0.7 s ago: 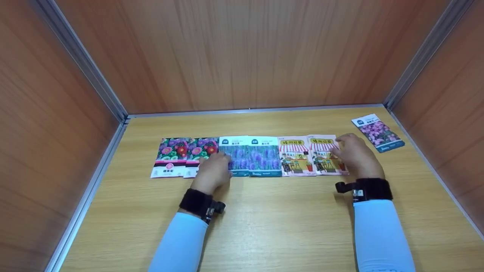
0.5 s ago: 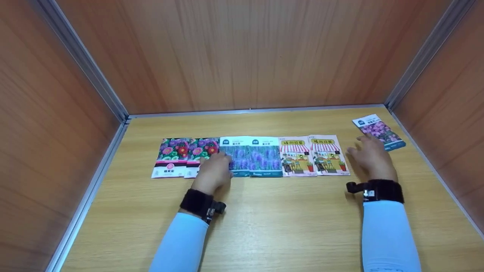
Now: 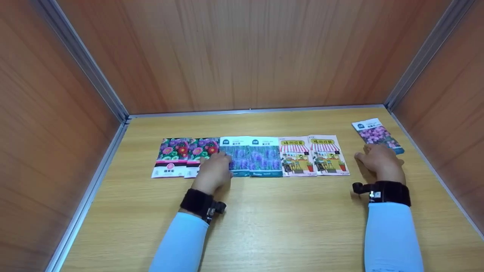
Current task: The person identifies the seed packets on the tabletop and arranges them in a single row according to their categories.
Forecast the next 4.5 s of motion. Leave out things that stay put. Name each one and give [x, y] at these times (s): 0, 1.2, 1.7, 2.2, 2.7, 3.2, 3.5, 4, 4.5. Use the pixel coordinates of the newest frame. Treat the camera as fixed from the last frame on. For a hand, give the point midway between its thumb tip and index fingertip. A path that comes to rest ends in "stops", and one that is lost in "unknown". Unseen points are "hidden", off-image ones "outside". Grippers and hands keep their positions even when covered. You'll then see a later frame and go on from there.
pink-purple flower seed packet: [377, 137] [358, 152] stops
right hand: [357, 150] [352, 154] [349, 155] [350, 155] [349, 155] [348, 156] [348, 156] [349, 157] [350, 150]

